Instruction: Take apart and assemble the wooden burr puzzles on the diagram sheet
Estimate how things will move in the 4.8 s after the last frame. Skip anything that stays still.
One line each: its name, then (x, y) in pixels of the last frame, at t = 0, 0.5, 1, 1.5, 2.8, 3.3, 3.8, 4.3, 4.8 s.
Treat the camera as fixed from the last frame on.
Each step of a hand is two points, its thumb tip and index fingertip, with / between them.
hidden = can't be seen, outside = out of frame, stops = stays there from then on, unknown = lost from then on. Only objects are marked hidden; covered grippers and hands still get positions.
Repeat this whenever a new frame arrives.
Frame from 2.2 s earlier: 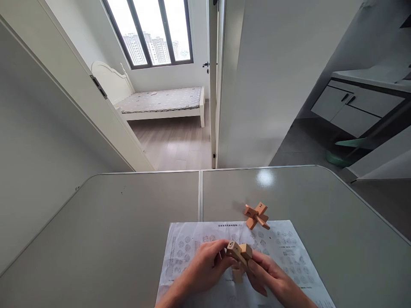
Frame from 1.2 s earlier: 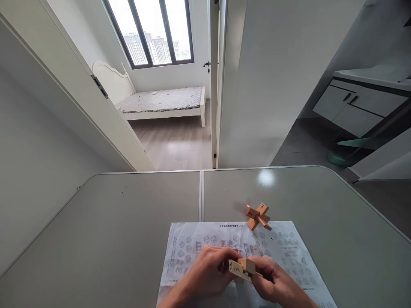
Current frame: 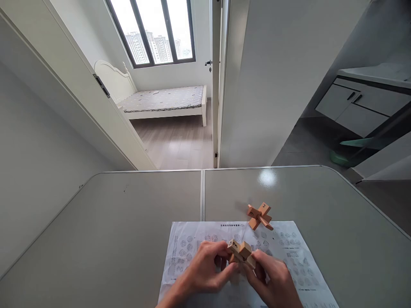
light wooden burr puzzle pieces: (241, 254) (241, 252) (241, 252) (239, 253) (235, 260) (233, 262) (235, 262) (235, 266) (225, 249)
left hand: (233, 267)/(226, 269) (235, 263)/(229, 264) (235, 260)/(231, 260) (232, 256)/(228, 257) (226, 243)/(222, 250) (226, 244)/(229, 243) (245, 291)/(244, 243) (248, 307)/(250, 254) (229, 257)/(232, 235)
right hand: (243, 262)/(254, 276) (245, 262)/(254, 273) (247, 261)/(255, 275) (242, 271)/(257, 284) (241, 256)/(247, 268) (239, 257)/(239, 246) (246, 250)/(242, 245) stops

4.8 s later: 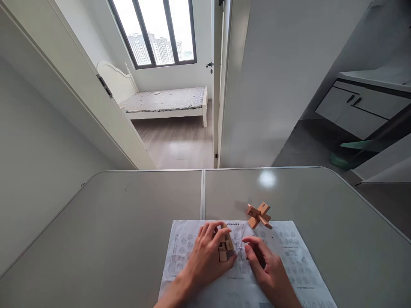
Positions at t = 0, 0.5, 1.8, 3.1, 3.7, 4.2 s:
light wooden burr puzzle pieces: (225, 246) (198, 226) (198, 221) (184, 227) stops
reddish slotted wooden slat marked 2: (258, 216) (258, 216) (258, 216) (258, 216) (258, 216) (254, 226)
reddish notched wooden slat marked 3: (260, 217) (260, 217) (260, 217) (260, 217) (260, 217) (252, 222)
left hand: (228, 255)/(232, 233) (204, 226)/(202, 213) (203, 227)/(202, 218) (221, 267)/(233, 248) (220, 262)/(232, 252) (222, 261)/(232, 252)
right hand: (247, 246)/(242, 245) (246, 246)/(242, 247) (244, 248)/(240, 252) (246, 243)/(242, 242) (264, 231)/(269, 222) (261, 233)/(255, 238)

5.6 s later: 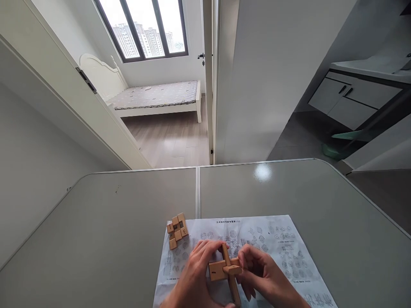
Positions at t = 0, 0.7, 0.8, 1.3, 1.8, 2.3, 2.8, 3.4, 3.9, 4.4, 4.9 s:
reddish notched wooden slat marked 1: (232, 269) (234, 276) (235, 276) (233, 273) (238, 279) (237, 273) (236, 272) (231, 259) (227, 261) (224, 256) (225, 256)
reddish slotted wooden slat marked 2: (231, 274) (232, 280) (233, 280) (231, 278) (235, 283) (233, 276) (232, 274) (227, 264) (226, 266) (224, 265) (224, 262)
reddish notched wooden slat marked 3: (222, 269) (223, 278) (223, 278) (222, 273) (225, 282) (224, 271) (224, 270) (223, 260) (224, 262) (222, 258) (223, 258)
left hand: (227, 303)/(227, 250) outside/(228, 252) outside/(229, 252) (227, 304)/(226, 250) (231, 305)/(230, 254) (230, 300)/(228, 245) (230, 297)/(228, 245) (228, 291)/(220, 236) (230, 299)/(221, 240) (231, 294)/(218, 239) (230, 291)/(217, 238)
right hand: (236, 269)/(245, 271) (237, 277)/(246, 274) (237, 277)/(246, 274) (240, 266)/(238, 266) (240, 261)/(242, 273) (241, 264)/(237, 266) (241, 263)/(237, 265) (235, 268)/(240, 270) (234, 265)/(233, 267) (237, 260)/(232, 261) (235, 259)/(232, 263)

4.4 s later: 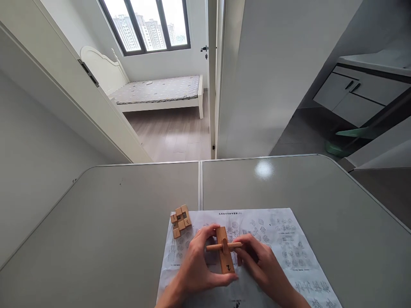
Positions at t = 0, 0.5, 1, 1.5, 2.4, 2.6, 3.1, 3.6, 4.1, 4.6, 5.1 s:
reddish notched wooden slat marked 1: (225, 245) (226, 245) (220, 253) (233, 256) (238, 249) (240, 247) (249, 241) (242, 251) (250, 271) (226, 228) (214, 221)
reddish slotted wooden slat marked 2: (225, 252) (225, 250) (224, 255) (231, 258) (235, 252) (237, 251) (243, 247) (241, 250) (245, 229) (257, 221) (256, 221)
reddish notched wooden slat marked 3: (223, 246) (224, 246) (227, 251) (224, 254) (226, 246) (227, 247) (233, 242) (231, 246) (238, 222) (251, 211) (249, 212)
left hand: (232, 278)/(220, 228) (230, 276)/(219, 228) (237, 285)/(223, 231) (243, 297)/(228, 230) (236, 279)/(218, 224) (232, 273)/(218, 225) (231, 256)/(228, 251) (232, 256)/(233, 255) (237, 265)/(238, 262) (219, 242)/(223, 234) (209, 236)/(217, 238)
right hand: (238, 248)/(233, 249) (236, 247)/(233, 251) (240, 248)/(233, 248) (239, 246)/(239, 252) (244, 241)/(242, 246) (246, 239)/(243, 245) (250, 237)/(247, 244) (248, 238)/(246, 245) (253, 227)/(252, 233) (263, 221)/(262, 226) (263, 221)/(260, 226)

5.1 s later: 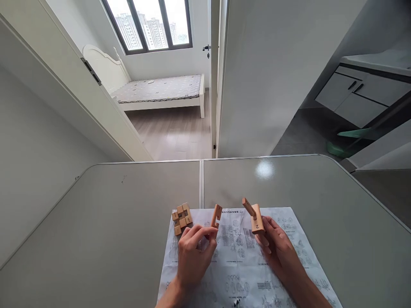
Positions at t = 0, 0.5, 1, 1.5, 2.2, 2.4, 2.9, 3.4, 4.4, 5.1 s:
reddish notched wooden slat marked 1: (216, 218) (213, 218) (204, 225) stops
reddish slotted wooden slat marked 2: (257, 219) (257, 219) (249, 224) (234, 255) (228, 259) (228, 257) (216, 239) (220, 228) hidden (208, 223)
reddish notched wooden slat marked 3: (250, 210) (250, 209) (242, 215) (227, 254) (231, 253) (232, 251) (248, 225) (237, 222) (218, 222) (218, 222)
left hand: (211, 233)/(218, 235) (212, 235)/(219, 236) (211, 234)/(217, 235) (243, 295)/(226, 229) (238, 283)/(230, 235) (236, 278)/(230, 234) (222, 253)/(214, 217) (228, 241)/(227, 209) (224, 237)/(227, 217) (209, 253)/(201, 279)
right hand: (264, 219)/(261, 224) (262, 219)/(261, 226) (257, 223)/(255, 228) (239, 244)/(239, 251) (243, 240)/(241, 250) (241, 239)/(239, 247) (261, 221)/(259, 226) (245, 231)/(245, 227) (243, 241)/(232, 236) (242, 240)/(235, 244)

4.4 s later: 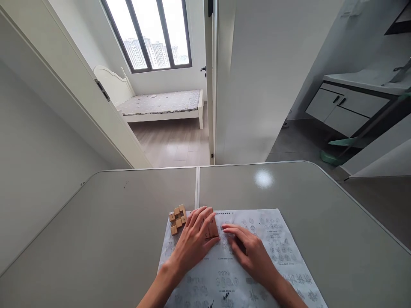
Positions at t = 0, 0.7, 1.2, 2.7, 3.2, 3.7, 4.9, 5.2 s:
left hand: (216, 236)/(218, 217) (202, 250)/(194, 272) (202, 250)/(195, 270) (200, 246)/(194, 266) (200, 247)/(194, 266) (199, 244)/(193, 265) (184, 220)/(178, 204) (185, 221)/(177, 204)
right hand: (232, 239)/(223, 235) (231, 238)/(226, 242) stops

